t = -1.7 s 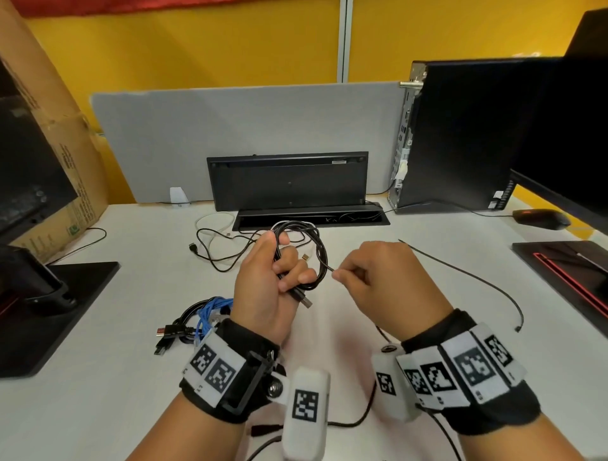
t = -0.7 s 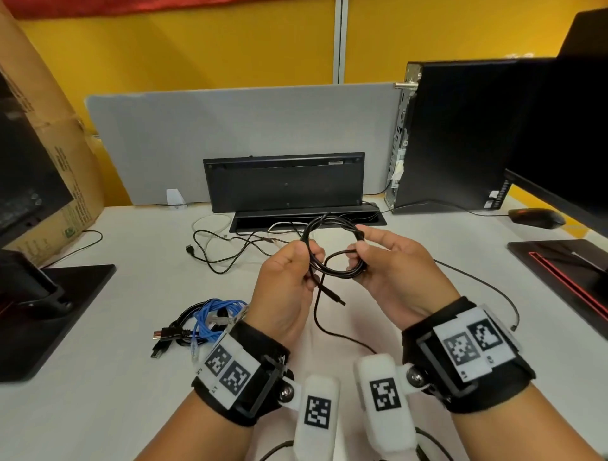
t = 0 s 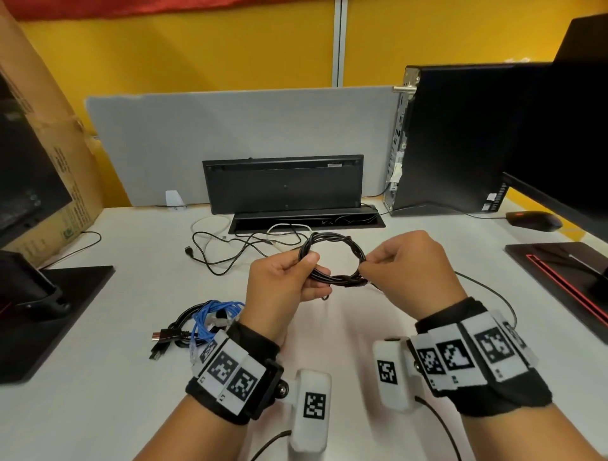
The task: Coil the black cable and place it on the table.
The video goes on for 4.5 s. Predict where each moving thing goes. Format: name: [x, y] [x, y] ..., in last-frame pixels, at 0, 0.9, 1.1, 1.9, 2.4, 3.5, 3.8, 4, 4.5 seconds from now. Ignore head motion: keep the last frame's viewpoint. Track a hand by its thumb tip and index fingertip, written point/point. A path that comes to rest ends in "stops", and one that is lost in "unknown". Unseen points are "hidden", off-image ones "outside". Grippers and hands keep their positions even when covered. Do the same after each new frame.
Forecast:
black USB cable: [333, 259] [291, 236] [314, 235] [326, 242] [336, 240] [332, 260] [317, 260] [323, 258] [311, 266]
left hand: [314, 255]/[324, 263] [273, 241]/[284, 245] [297, 245]/[306, 248] [310, 250]/[323, 254] [321, 250]/[333, 251] [314, 259]/[322, 259] [306, 258]/[307, 262] [308, 258]/[309, 262] [294, 236]/[315, 240]
right hand: [363, 264]/[362, 273] [351, 274]/[344, 276] [351, 258]/[341, 264] [348, 263]/[345, 268] [351, 251]/[347, 242] [366, 285]/[338, 294] [366, 284]/[363, 293] [394, 221]/[401, 246] [373, 239]/[369, 253]

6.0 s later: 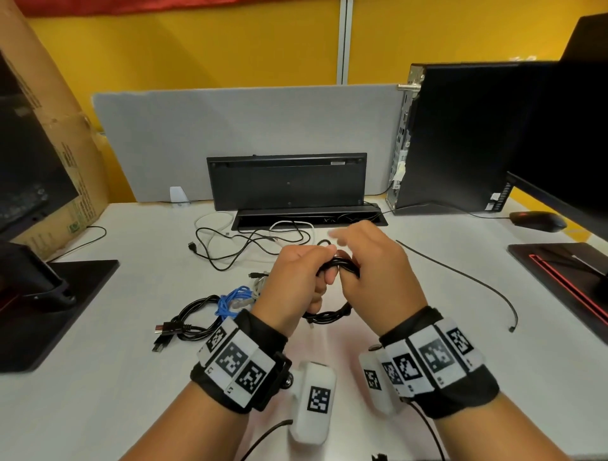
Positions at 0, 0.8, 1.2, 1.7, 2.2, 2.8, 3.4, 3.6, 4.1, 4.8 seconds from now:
black USB cable: [333, 287] [334, 292] [339, 282] [330, 285] [328, 272] [343, 269] [311, 253] [311, 245] [325, 253] [337, 253]
left hand: [330, 246]/[328, 281] [319, 263]/[328, 275] [325, 241]/[345, 264] [313, 245]/[332, 263] [308, 238]/[320, 252] [319, 262]/[331, 258] [292, 250]/[297, 238] [291, 244]/[298, 236] [309, 247]/[316, 246] [324, 254]/[330, 251]
right hand: [342, 262]/[326, 237] [329, 285]/[341, 275] [367, 225]/[348, 236] [364, 251]/[355, 244] [348, 259]/[333, 258] [347, 272]/[350, 238] [365, 254]/[363, 261] [382, 253]/[376, 260] [370, 258]/[366, 255] [373, 260]/[354, 251]

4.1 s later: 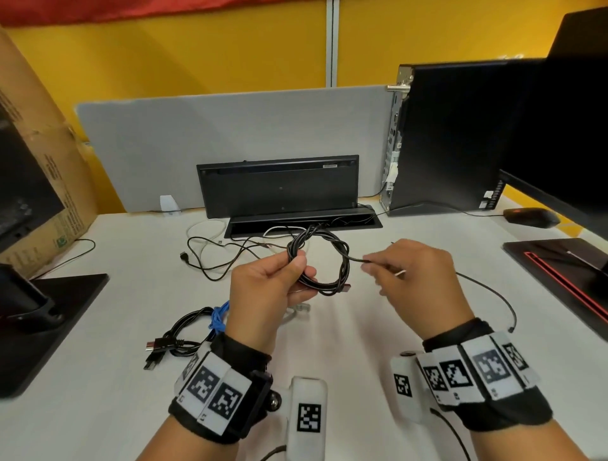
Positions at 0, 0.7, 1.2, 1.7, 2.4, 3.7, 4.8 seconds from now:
black USB cable: [319, 261] [331, 261] [330, 259] [352, 268] [332, 271] [282, 239] [307, 291]
thin black USB cable: [226, 254] [226, 254] [226, 254] [226, 254] [226, 254] [226, 254] [256, 246]
left hand: [302, 256]/[309, 255] [318, 262]/[323, 258] [315, 260]/[321, 257] [334, 270]/[343, 276] [314, 267]/[321, 275] [260, 240]/[262, 233] [237, 253]/[231, 254]
right hand: [365, 265]/[361, 262] [368, 266]/[348, 258] [345, 274]/[358, 228] [362, 265]/[385, 204] [337, 297]/[346, 211] [286, 274]/[283, 213] [306, 271]/[317, 271]

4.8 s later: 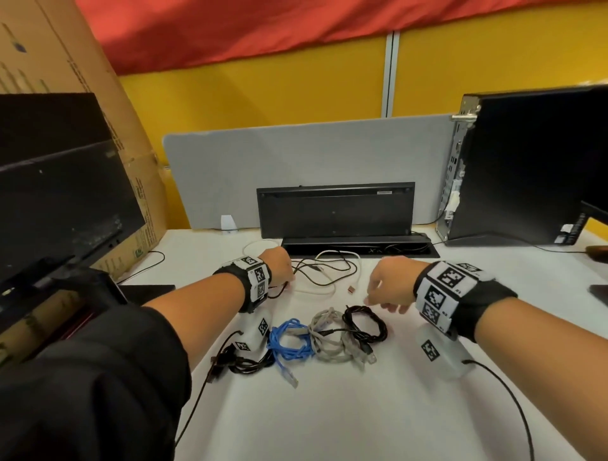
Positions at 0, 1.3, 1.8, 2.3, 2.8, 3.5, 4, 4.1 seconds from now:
thin black USB cable: [313, 271] [396, 101] [402, 123] [412, 126] [400, 180] [432, 163] [438, 187] [443, 197]
left hand: [293, 275]/[286, 275] [294, 130]/[295, 147] [383, 121]/[380, 137] [320, 139]/[318, 154] [315, 142]/[311, 158] [374, 175]/[369, 195] [371, 199]/[366, 219] [386, 205]/[383, 232]
right hand: [364, 300]/[375, 301] [538, 72]/[528, 89] [402, 125]/[400, 98] [501, 112]/[497, 125] [523, 163]/[508, 163] [455, 153]/[456, 164] [469, 175]/[476, 193] [477, 180]/[484, 199]

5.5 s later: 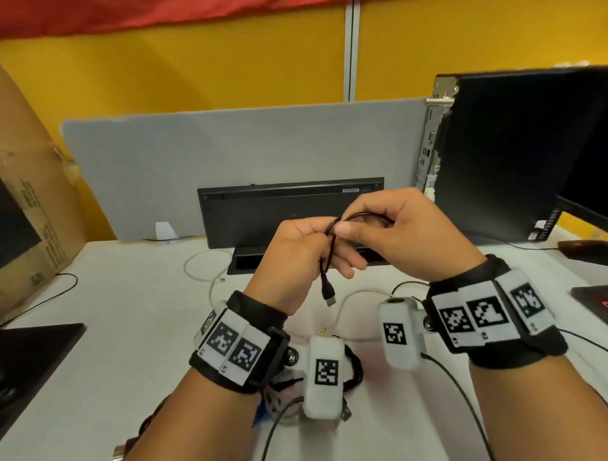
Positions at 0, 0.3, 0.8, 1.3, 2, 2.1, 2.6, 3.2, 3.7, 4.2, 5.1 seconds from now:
thin black USB cable: [332, 245] [329, 249] [300, 227] [330, 244] [308, 227] [299, 229] [334, 262] [298, 232] [325, 257] [331, 249] [303, 235]
left hand: [325, 254]/[363, 235] [329, 238]/[369, 239] [285, 190]/[293, 175] [337, 231]/[364, 215] [294, 188]/[321, 186] [282, 186]/[301, 178] [344, 231]/[373, 250] [282, 186]/[310, 178] [335, 236]/[351, 224] [344, 233]/[369, 241] [301, 206]/[312, 194]
right hand: [337, 225]/[338, 232] [355, 211]/[348, 206] [325, 255]/[331, 282] [342, 224]/[347, 241] [342, 236]/[330, 250] [331, 250]/[327, 269] [348, 234]/[357, 248] [336, 250]/[345, 270] [348, 256]/[353, 275] [367, 213]/[357, 202] [339, 235]/[339, 239]

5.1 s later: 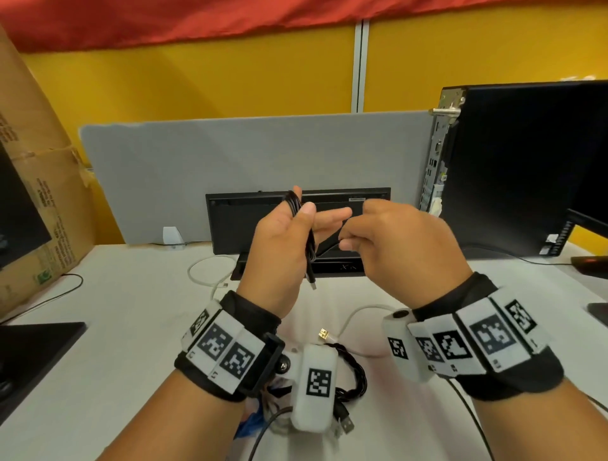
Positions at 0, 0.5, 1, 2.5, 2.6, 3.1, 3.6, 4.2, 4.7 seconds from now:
thin black USB cable: [308, 236] [310, 248] [338, 255] [336, 269] [332, 265] [342, 261] [320, 249] [332, 242] [333, 243]
left hand: [306, 206]/[317, 196] [310, 204]/[337, 228] [328, 198]/[334, 246] [327, 223]/[327, 260] [323, 217]/[324, 253] [331, 229]/[327, 253] [305, 208]/[308, 232] [309, 202]/[321, 227] [310, 219]/[332, 227]
right hand: [344, 236]/[344, 241] [337, 218]/[318, 217] [335, 206]/[348, 183] [326, 252]/[319, 251] [323, 238]/[312, 243] [413, 168]/[406, 200] [362, 212]/[361, 202] [332, 230]/[322, 220] [336, 229]/[328, 223]

